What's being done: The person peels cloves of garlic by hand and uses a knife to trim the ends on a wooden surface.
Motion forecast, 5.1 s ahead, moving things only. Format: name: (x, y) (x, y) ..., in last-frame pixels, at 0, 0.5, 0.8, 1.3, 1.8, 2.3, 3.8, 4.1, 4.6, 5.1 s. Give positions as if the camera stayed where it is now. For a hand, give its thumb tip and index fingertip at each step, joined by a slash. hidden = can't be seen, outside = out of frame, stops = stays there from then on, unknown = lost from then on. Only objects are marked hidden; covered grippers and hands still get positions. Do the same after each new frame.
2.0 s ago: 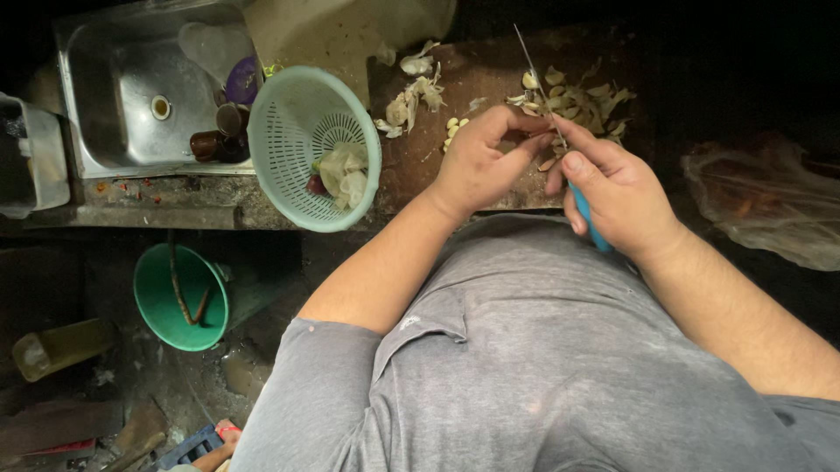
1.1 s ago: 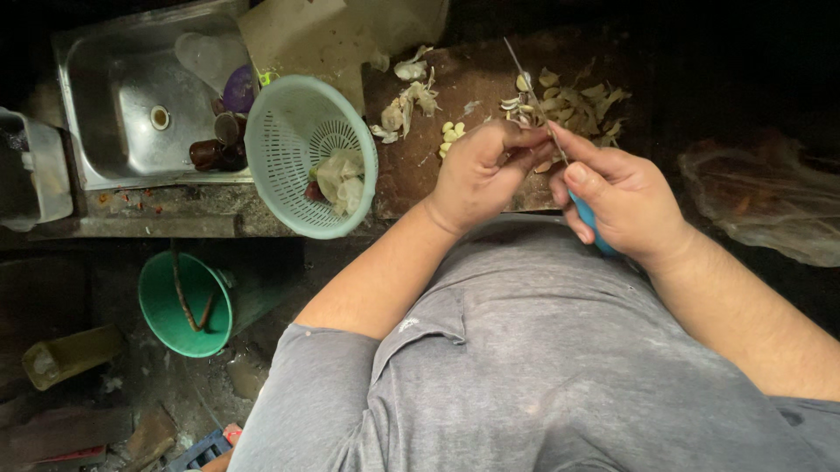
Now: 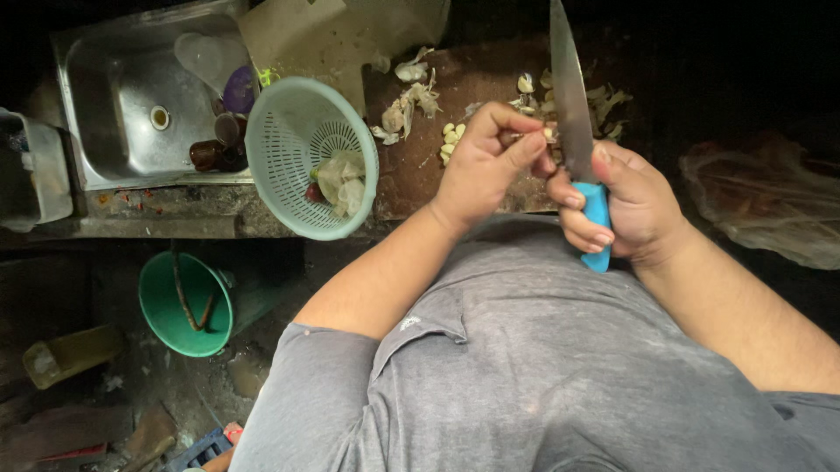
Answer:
blue-handled kitchen knife: (577, 134) (567, 140) (573, 136) (547, 152) (545, 161) (543, 163) (563, 155) (569, 148) (582, 136) (580, 144)
garlic clove: (547, 134) (540, 133) (523, 122) (529, 125) (536, 133) (533, 132) (543, 139) (540, 136) (533, 139) hidden
left hand: (539, 139)/(537, 127) (541, 151)/(543, 127) (514, 118)/(536, 108) (522, 135)/(544, 116) (524, 140)/(543, 123) (522, 145)/(538, 128) (529, 147)/(535, 123) (521, 140)/(540, 118) (527, 147)/(531, 102) (455, 121)/(457, 106)
right hand: (604, 142)/(551, 164) (583, 157)/(550, 125) (590, 153)/(555, 119) (561, 191)/(580, 109) (556, 196)/(548, 127) (557, 198)/(541, 145) (580, 176)/(554, 136) (587, 168)/(552, 131) (600, 159)/(568, 118) (584, 147)/(576, 115)

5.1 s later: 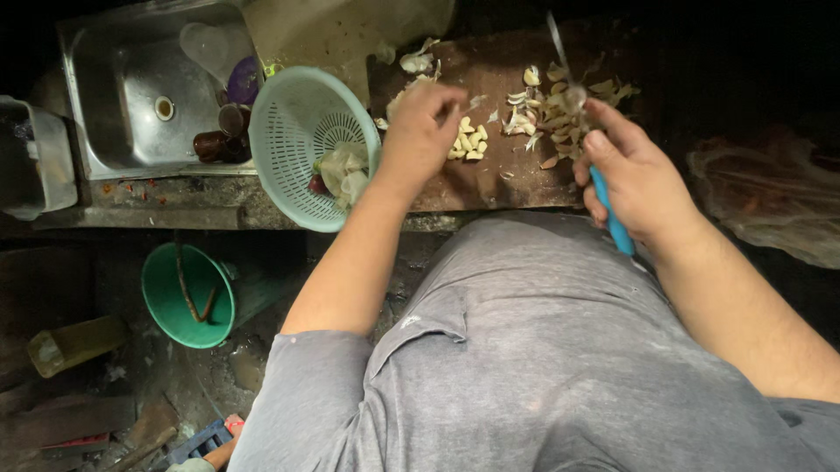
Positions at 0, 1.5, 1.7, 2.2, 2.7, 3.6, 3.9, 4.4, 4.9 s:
blue-handled kitchen knife: (585, 135) (612, 132) (616, 137) (595, 139) (570, 147) (564, 153) (572, 142) (571, 150) (588, 142)
garlic clove: hidden hidden hidden (549, 106) (556, 131) (557, 133) (559, 132) (559, 142) (555, 135)
left hand: (459, 111)/(461, 96) (556, 79)/(555, 80) (553, 72)/(557, 68) (536, 104)/(542, 106) (546, 137)/(551, 130) (542, 135)/(545, 122) (546, 139)/(551, 128) (550, 161)/(556, 146) (541, 141)/(544, 129)
right hand: (590, 138)/(582, 105) (611, 116)/(595, 129) (620, 123)/(601, 120) (597, 140)/(587, 118) (582, 158)/(563, 122) (573, 170)/(558, 123) (586, 161)/(564, 126) (586, 174)/(564, 135) (617, 149)/(568, 160)

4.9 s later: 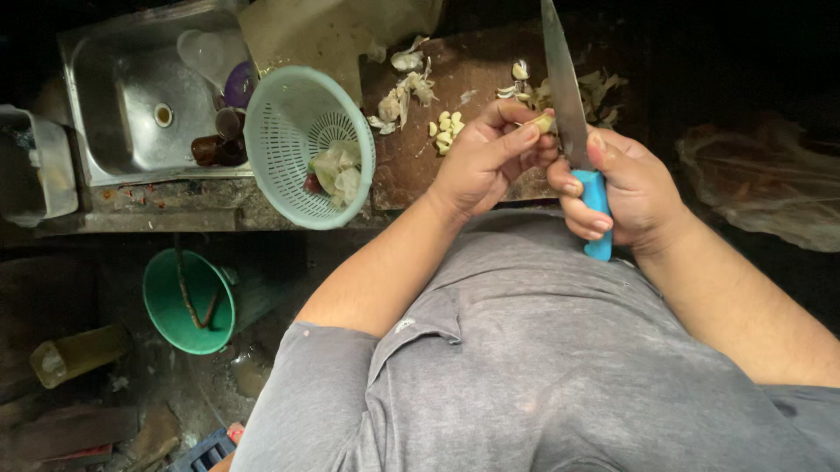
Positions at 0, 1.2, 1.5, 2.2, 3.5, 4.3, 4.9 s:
blue-handled kitchen knife: (572, 127) (560, 115) (563, 106) (559, 109) (538, 132) (545, 129) (557, 124)
garlic clove: (542, 123) (541, 111) (540, 107) (526, 101) (533, 101) (525, 106) (506, 105)
left hand: (528, 129)/(530, 118) (539, 120)/(542, 111) (527, 109)/(537, 105) (515, 106)/(528, 92) (521, 123)/(525, 92) (510, 113)/(520, 91) (492, 109)/(498, 91)
right hand: (601, 131)/(554, 146) (576, 128)/(546, 102) (578, 124)/(550, 93) (568, 139)/(596, 58) (551, 152)/(545, 92) (555, 144)/(535, 106) (566, 138)/(548, 102)

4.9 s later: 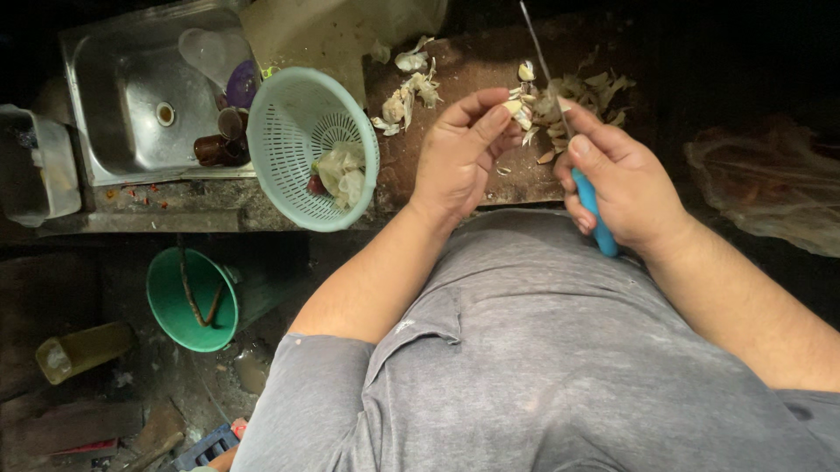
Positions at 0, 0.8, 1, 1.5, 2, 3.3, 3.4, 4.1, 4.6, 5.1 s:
blue-handled kitchen knife: (566, 128) (575, 127) (579, 143) (592, 143) (635, 128) (653, 133) (651, 135) (640, 128) (676, 129) (693, 137)
garlic clove: (514, 109) (494, 101) (486, 123) (474, 158) stops
bunch of papery garlic skins: hidden (518, 120) (518, 120) (518, 120) hidden (490, 82) (488, 81) (415, 63) stops
left hand: (500, 112)/(506, 94) (485, 110)/(482, 91) (452, 114)/(452, 105) (428, 121)/(440, 111) (536, 145)/(544, 122) (478, 58)/(492, 55) (479, 53)/(490, 58) (403, 62)/(402, 55) (535, 107)/(541, 90) (606, 124)/(611, 122)
right hand: (575, 143)/(557, 105) (587, 141)/(565, 105) (580, 134)/(562, 126) (587, 129)/(578, 113) (635, 117)/(627, 110) (655, 124)/(643, 116) (653, 127)/(638, 124) (641, 125)/(626, 123) (674, 113)/(661, 143) (695, 127)/(680, 124)

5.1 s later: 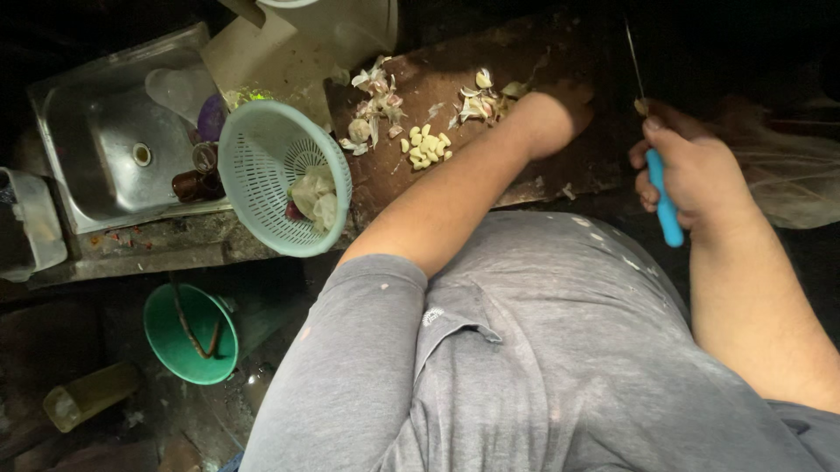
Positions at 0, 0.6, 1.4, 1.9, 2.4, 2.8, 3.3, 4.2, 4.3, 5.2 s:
blue-handled kitchen knife: (648, 131) (628, 132) (618, 136) (612, 129) (602, 123) (607, 128) (618, 131) (618, 133) (618, 133) (594, 119)
left hand: (570, 123)/(575, 119) (393, 76)/(392, 56) (460, 93)/(469, 88) (401, 125)/(419, 112) (384, 100)/(385, 89) (504, 158)/(514, 152) (518, 135)/(523, 125) (514, 123)/(516, 114) (515, 119)/(516, 108) (605, 373)/(640, 371)
right hand: (648, 122)/(635, 119) (623, 115)/(616, 147) (616, 125)/(602, 128) (609, 117)/(595, 122) (601, 116)/(588, 109) (608, 116)/(593, 117) (615, 118)/(604, 119) (613, 118)/(600, 111) (611, 116)/(601, 124) (591, 108)/(580, 116)

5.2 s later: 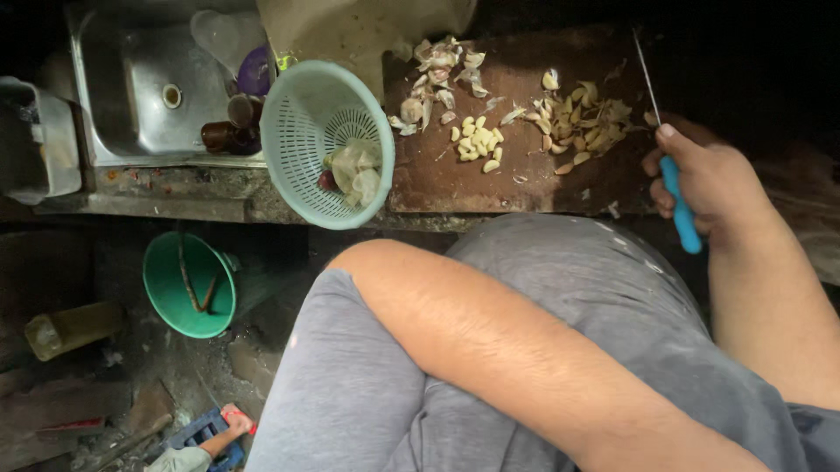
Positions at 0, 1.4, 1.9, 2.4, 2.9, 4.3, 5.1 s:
blue-handled kitchen knife: (663, 140) (663, 138) (604, 130) (595, 138) (607, 139) (615, 130) (596, 141)
garlic clove: hidden hidden (586, 119) (595, 128) (598, 130) (561, 98) (590, 113)
left hand: (661, 400)/(700, 404) (584, 110)/(578, 102) (565, 138)/(568, 119) (576, 147)/(580, 130) (582, 155)/(592, 140) (548, 104)/(571, 88) (578, 116)/(595, 98)
right hand: (663, 129)/(647, 135) (665, 132)/(648, 125) (610, 154)/(597, 109) (609, 164)/(585, 123) (627, 160)/(593, 125) (621, 141)/(609, 105) (602, 169)/(600, 111)

